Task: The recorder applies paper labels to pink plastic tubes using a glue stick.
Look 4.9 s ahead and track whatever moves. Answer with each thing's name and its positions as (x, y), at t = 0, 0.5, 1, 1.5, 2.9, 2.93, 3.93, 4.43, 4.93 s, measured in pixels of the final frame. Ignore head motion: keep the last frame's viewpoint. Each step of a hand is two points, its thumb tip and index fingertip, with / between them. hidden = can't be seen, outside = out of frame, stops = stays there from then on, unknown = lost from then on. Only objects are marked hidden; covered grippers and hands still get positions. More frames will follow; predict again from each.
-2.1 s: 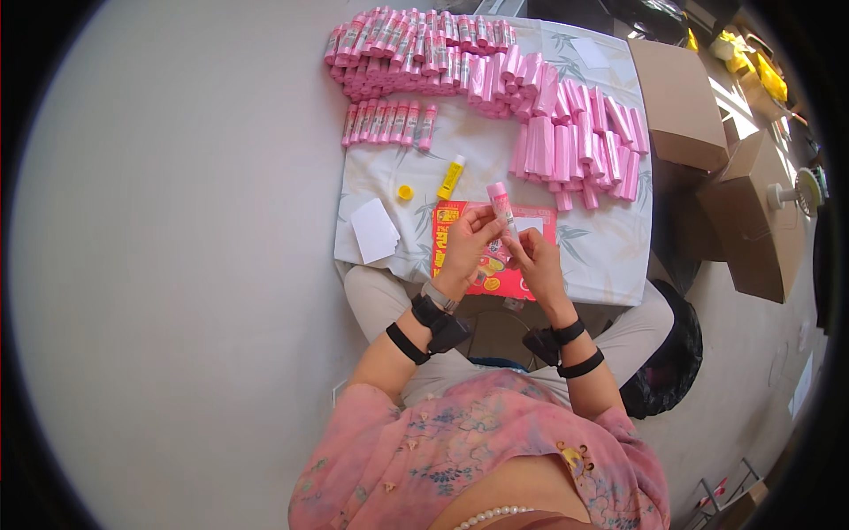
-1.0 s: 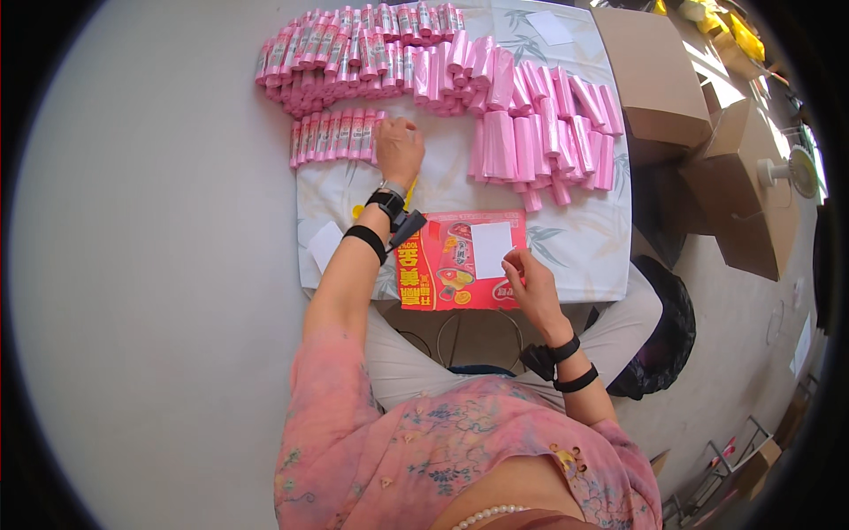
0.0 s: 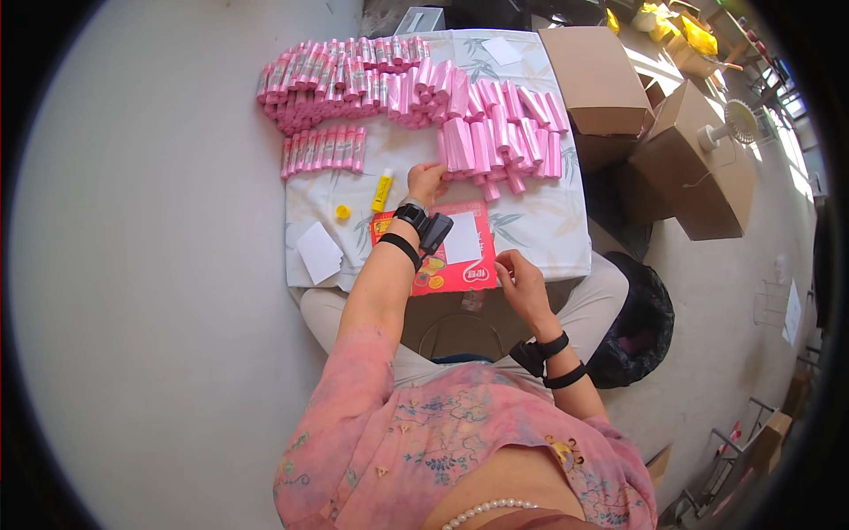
pink plastic roll: (442, 151) (412, 166) (452, 258) (473, 289) (459, 241) stops
left hand: (447, 168)/(445, 166) (405, 182)/(406, 181) (433, 279)/(422, 253) (447, 289)/(450, 265) (450, 249)/(449, 241) (449, 248)/(448, 239) (450, 248)/(451, 236) (452, 252)/(454, 238) (459, 258)/(465, 245)
right hand: (497, 265)/(500, 261) (490, 260)/(492, 253) (447, 258)/(450, 234) (471, 284)/(468, 253) (469, 238)/(467, 241) (470, 240)/(466, 243) (480, 245)/(472, 233) stops

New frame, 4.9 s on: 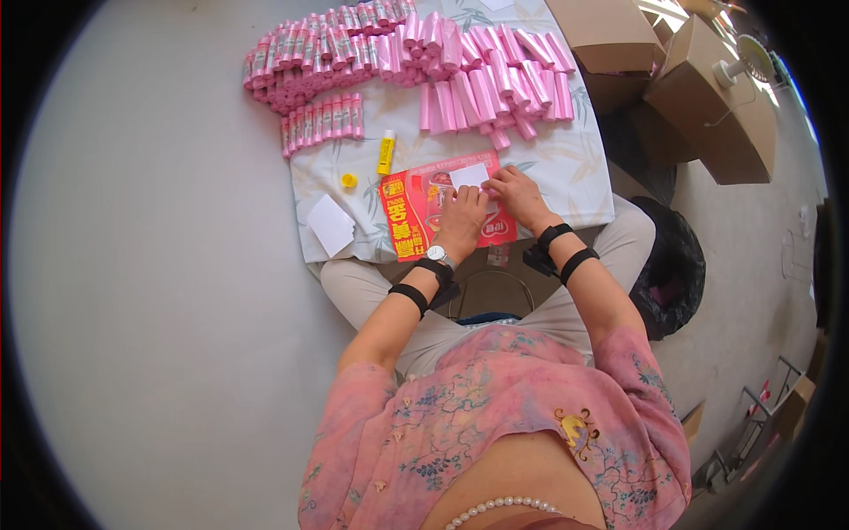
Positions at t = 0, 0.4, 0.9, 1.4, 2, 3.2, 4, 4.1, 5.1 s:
pink plastic roll: (474, 195) (473, 194) (474, 195) (476, 193) (473, 193) (473, 192) (471, 190) (470, 189) (464, 174)
left hand: (476, 213)/(481, 198) (479, 210)/(481, 199) (472, 205)/(469, 197) (468, 195)/(462, 185) (465, 195)/(462, 189) (467, 201)/(465, 191) (475, 210)/(481, 188) (475, 208)/(482, 187) (470, 181)/(468, 166)
right hand: (494, 196)/(487, 187) (497, 195)/(486, 186) (500, 196)/(486, 184) (506, 192)/(489, 181) (486, 187)/(491, 182) (487, 187)/(491, 183) (492, 183)/(493, 180) (494, 183)/(493, 181) (485, 213)/(484, 192)

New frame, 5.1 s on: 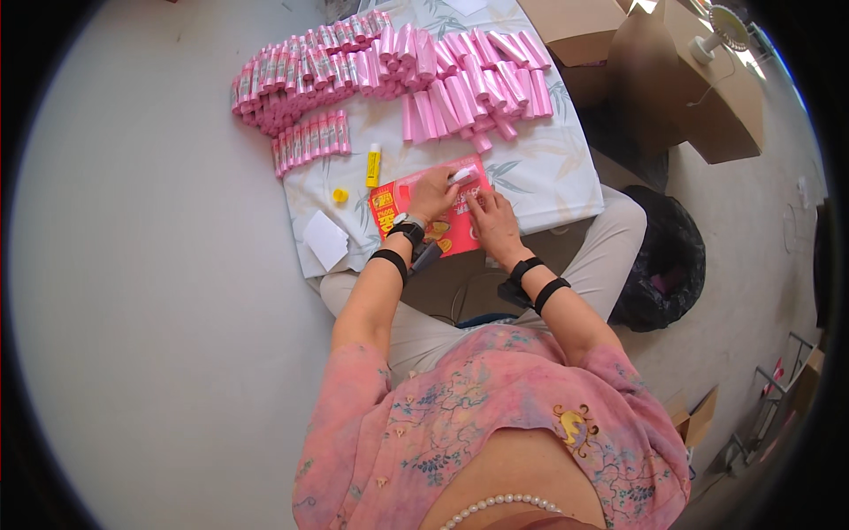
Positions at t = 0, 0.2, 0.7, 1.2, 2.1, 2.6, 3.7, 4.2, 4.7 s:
pink plastic roll: (451, 180) (440, 172) (395, 167) (430, 167) (522, 178) (535, 169) (556, 176) (554, 166) (568, 166)
white-backed paper label: (458, 176) (447, 167) (402, 162) (420, 157) (514, 163) (531, 153) (556, 163) (561, 156) (578, 155)
left hand: (458, 186)/(455, 172) (444, 175)/(443, 165) (394, 163)/(392, 155) (434, 183)/(419, 164) (508, 208)/(517, 180) (526, 191)/(533, 164) (544, 208)/(562, 167) (538, 184)/(557, 149) (552, 174)/(562, 157)
right hand: (475, 217)/(471, 196) (473, 218)/(468, 197) (474, 218)/(469, 197) (443, 182)/(437, 158) (527, 196)/(525, 158) (543, 183)/(547, 148) (561, 186)/(560, 151) (560, 180)/(564, 143) (575, 176)/(578, 140)

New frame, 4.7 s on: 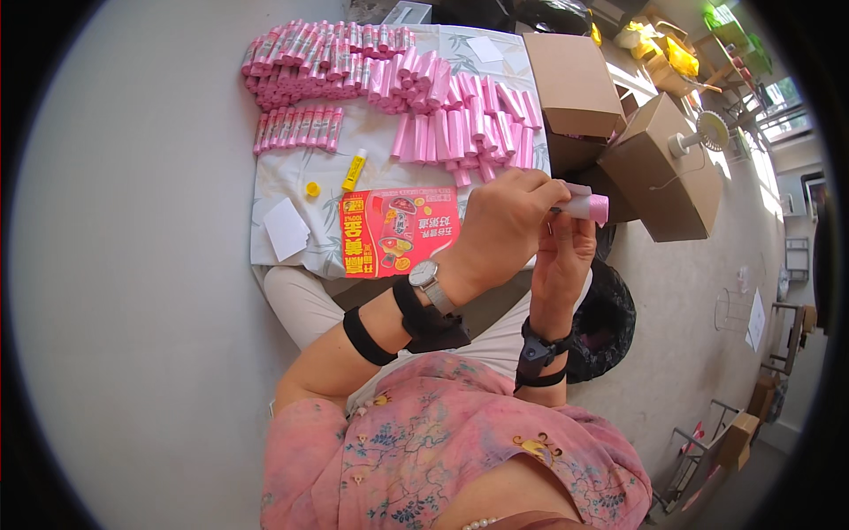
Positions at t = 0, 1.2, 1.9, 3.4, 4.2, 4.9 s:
pink plastic roll: (560, 207) (569, 203) (562, 199) (573, 202) (539, 206) (520, 207)
white-backed paper label: (570, 200) (582, 200) (575, 197) (582, 200) (540, 205) (520, 207)
left hand: (548, 209)/(563, 196) (558, 210)/(569, 201) (554, 204)/(564, 194) (557, 211)/(576, 194) (525, 235)/(542, 214) (489, 238)/(520, 224)
right hand: (561, 217)/(569, 190) (570, 215)/(576, 188) (568, 211)/(570, 187) (577, 211)/(575, 189) (557, 201)/(537, 191) (546, 200)/(519, 194)

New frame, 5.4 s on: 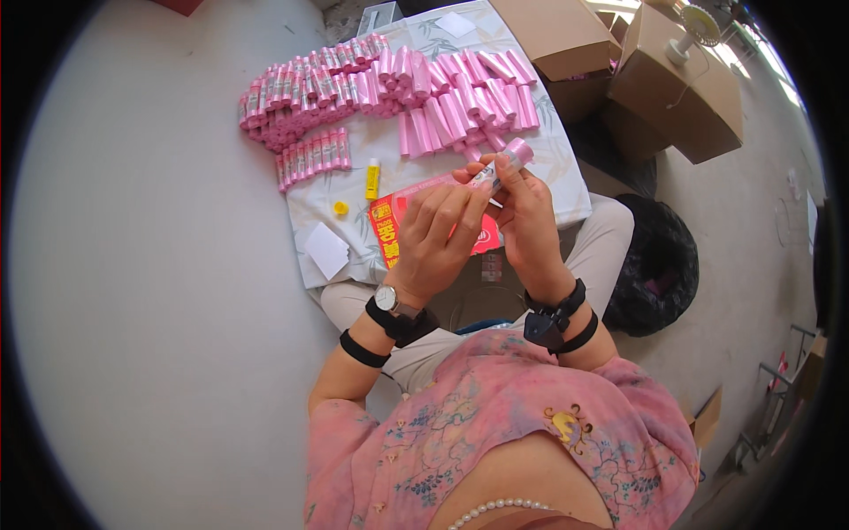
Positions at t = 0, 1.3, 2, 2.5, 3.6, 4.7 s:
pink plastic roll: (495, 172) (501, 179) (516, 194) (499, 201) (487, 199) (335, 179)
white-backed paper label: (494, 174) (501, 179) (516, 194) (499, 201) (487, 199) (335, 179)
left hand: (474, 213)/(483, 190) (477, 215)/(488, 202) (494, 225)/(500, 209) (488, 226)/(474, 205) (455, 226)/(444, 210) (341, 171)/(346, 177)
right hand: (506, 157)/(486, 162) (527, 159)/(484, 166) (569, 139)/(529, 145) (586, 151)/(530, 125) (538, 134)/(517, 128) (513, 171)/(504, 167)

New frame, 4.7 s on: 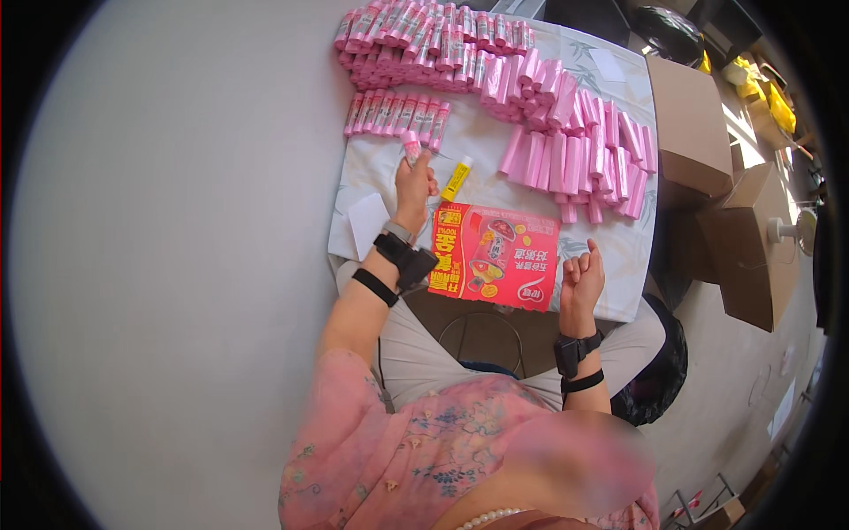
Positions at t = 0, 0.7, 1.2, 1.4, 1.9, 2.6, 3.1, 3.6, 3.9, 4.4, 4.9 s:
pink plastic roll: (414, 156) (353, 105) (351, 114) stops
white-backed paper label: (414, 156) (353, 106) (351, 114) stops
white-backed paper label: (369, 223) (369, 223) (369, 223) (369, 223) (369, 223) (383, 229) (389, 241) (392, 248) (395, 253) (401, 263) (419, 269)
left hand: (425, 152)/(426, 160) (359, 111)/(347, 107) (429, 142)/(431, 131) (471, 199)/(472, 185) (358, 242)/(339, 237) (380, 229)/(365, 237) (390, 242)/(375, 247) (378, 219)/(367, 228) (379, 219)/(370, 227) (376, 219)/(370, 224) (361, 219)/(358, 220)
right hand: (595, 248)/(587, 237) (595, 273)/(587, 265) (587, 265)/(577, 259) (582, 262)/(564, 261) (526, 268)/(517, 262) (409, 233)/(416, 228) (411, 242)/(423, 241) (412, 247)/(422, 241) (414, 253)/(424, 246) (420, 263)/(425, 257) (441, 270)/(442, 262)

